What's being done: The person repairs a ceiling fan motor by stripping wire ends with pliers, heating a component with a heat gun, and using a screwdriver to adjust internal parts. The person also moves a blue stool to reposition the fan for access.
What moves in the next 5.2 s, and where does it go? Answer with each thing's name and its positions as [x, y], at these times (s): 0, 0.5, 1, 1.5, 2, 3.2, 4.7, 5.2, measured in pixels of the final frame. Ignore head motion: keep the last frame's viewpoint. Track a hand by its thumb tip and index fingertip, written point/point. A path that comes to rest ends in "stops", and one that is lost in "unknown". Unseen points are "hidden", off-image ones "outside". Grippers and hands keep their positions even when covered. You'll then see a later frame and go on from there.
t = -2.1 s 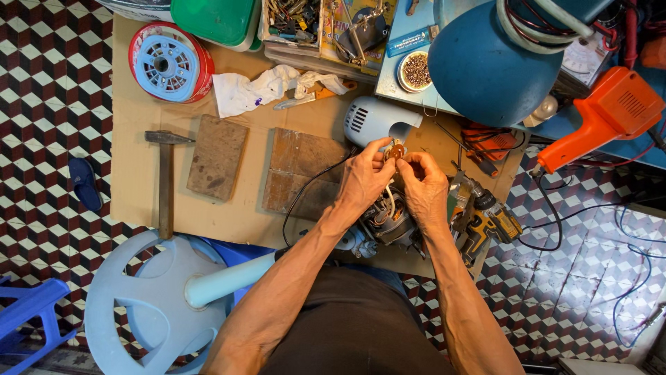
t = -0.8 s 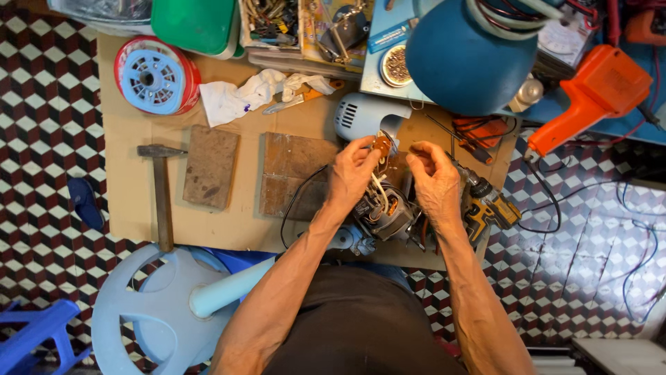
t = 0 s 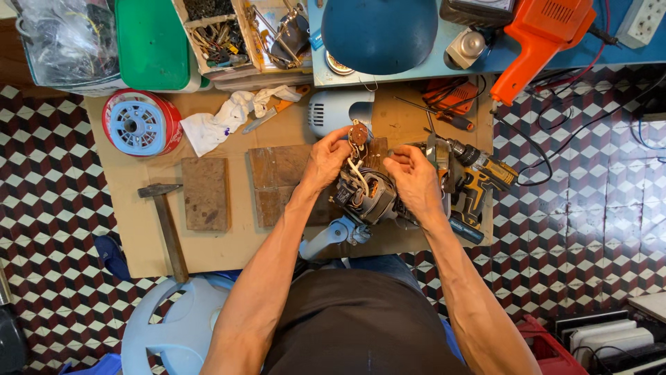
round brown rotary switch with wires: [358, 134] [359, 130] [352, 130] [354, 130] [343, 131] stops
black fan power cord with plug: hidden hidden hidden hidden hidden [360, 289] [217, 224] [489, 320]
left hand: [348, 145]/[351, 131] [347, 137]/[347, 129] [341, 133]/[341, 124] [341, 131]/[341, 122] [329, 133]/[330, 121] [334, 335]/[352, 324] [239, 296]/[244, 285] [306, 295]/[300, 286]
right hand: [388, 161]/[395, 149] [387, 148]/[389, 139] [357, 124]/[361, 113] [359, 117]/[361, 119] [450, 140]/[447, 134] [405, 311]/[391, 313] unknown

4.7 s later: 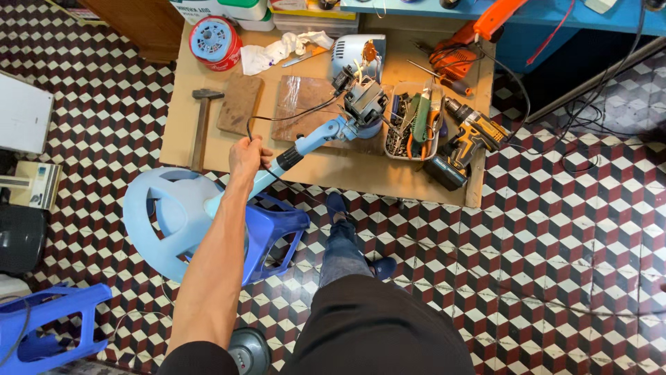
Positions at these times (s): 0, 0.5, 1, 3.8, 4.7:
black fan power cord with plug: [253, 141] [470, 261] [588, 183] [380, 175] [380, 175]
left hand: [258, 139]/[264, 139] [306, 184]/[304, 181] [383, 179]/[372, 173] [302, 91]/[305, 95] [321, 35]/[325, 26]

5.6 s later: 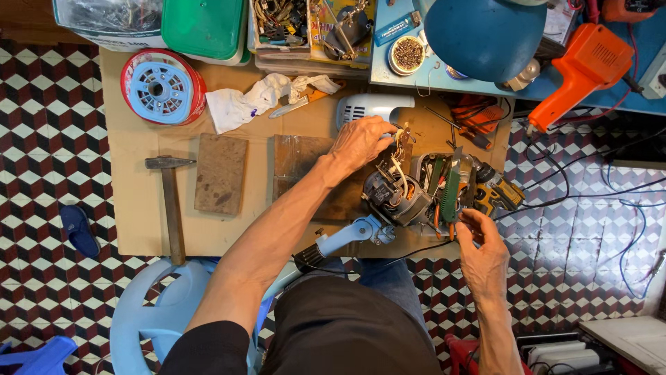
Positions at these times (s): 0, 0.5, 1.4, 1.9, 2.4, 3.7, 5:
left hand: [389, 141]/[392, 129] [390, 142]/[392, 136] [390, 144]/[393, 136] [391, 143]/[395, 136] [390, 145]/[392, 139] [380, 134]/[379, 141] [380, 130]/[377, 138]
right hand: [459, 223]/[465, 210] [460, 207]/[463, 194] [408, 169]/[414, 123] [406, 164]/[409, 121] [407, 164]/[407, 123] [402, 157]/[402, 117] [396, 157]/[401, 116]

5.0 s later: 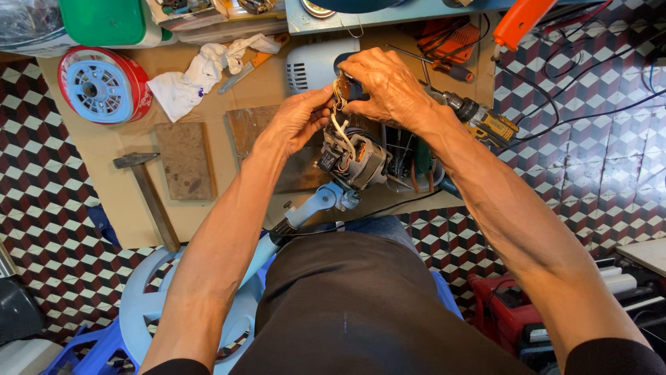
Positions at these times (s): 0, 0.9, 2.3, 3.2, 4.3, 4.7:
round brown rotary switch with wires: [342, 86] [357, 96] stops
green utility knife: [423, 156] [423, 156] [417, 177] [419, 240] [406, 240] [402, 242]
left hand: [330, 88]/[331, 98] [325, 110]/[332, 115] [381, 215]/[379, 203] [398, 218]/[402, 215] [392, 208]/[400, 214] [388, 208]/[395, 215]
right hand: [350, 116]/[343, 68] [498, 208]/[506, 193] [402, 169]/[422, 157] [414, 226]/[404, 222] [400, 223]/[390, 215] [395, 221]/[384, 217]

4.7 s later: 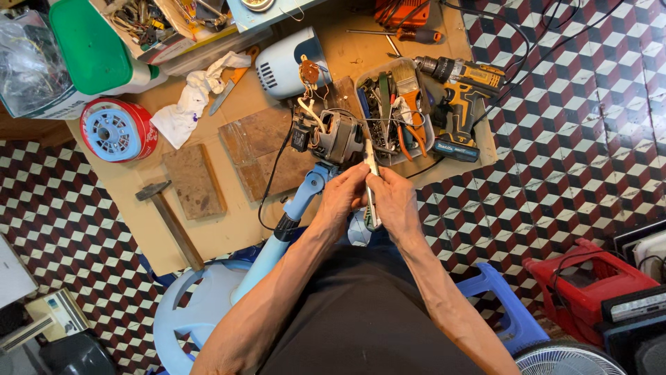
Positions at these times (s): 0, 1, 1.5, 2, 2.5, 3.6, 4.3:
green utility knife: [370, 185] [376, 184] [383, 184] [386, 184] [382, 183] [388, 180] [401, 187]
left hand: [362, 167]/[374, 174] [368, 171]/[378, 174] [380, 173]/[388, 176] [382, 173]/[389, 171] [380, 173]/[387, 173] [385, 169]/[393, 167] [388, 178]/[397, 175]
right hand: [369, 176]/[362, 178] [376, 179]/[374, 175] [384, 183]/[384, 179] [386, 183]/[385, 179] [385, 182]/[382, 179] [389, 179]/[385, 177] [400, 192]/[397, 183]

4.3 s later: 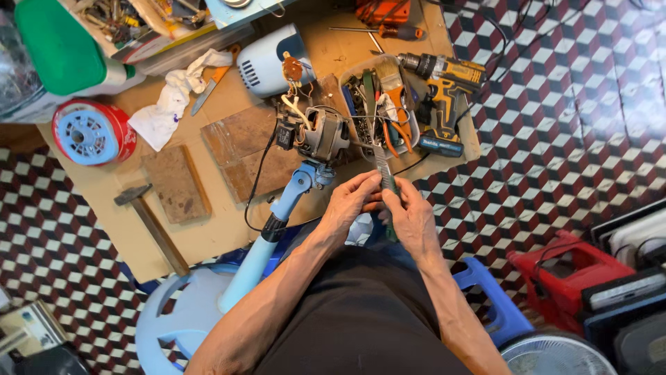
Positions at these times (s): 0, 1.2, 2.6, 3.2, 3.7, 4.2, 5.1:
green utility knife: [387, 185] [405, 150] [411, 124] stops
left hand: [374, 177]/[383, 174] [381, 159]/[383, 155] [403, 132]/[413, 123] [401, 131]/[414, 124] stops
right hand: [385, 191]/[382, 182] [424, 149]/[395, 143] [414, 131]/[402, 125] stops

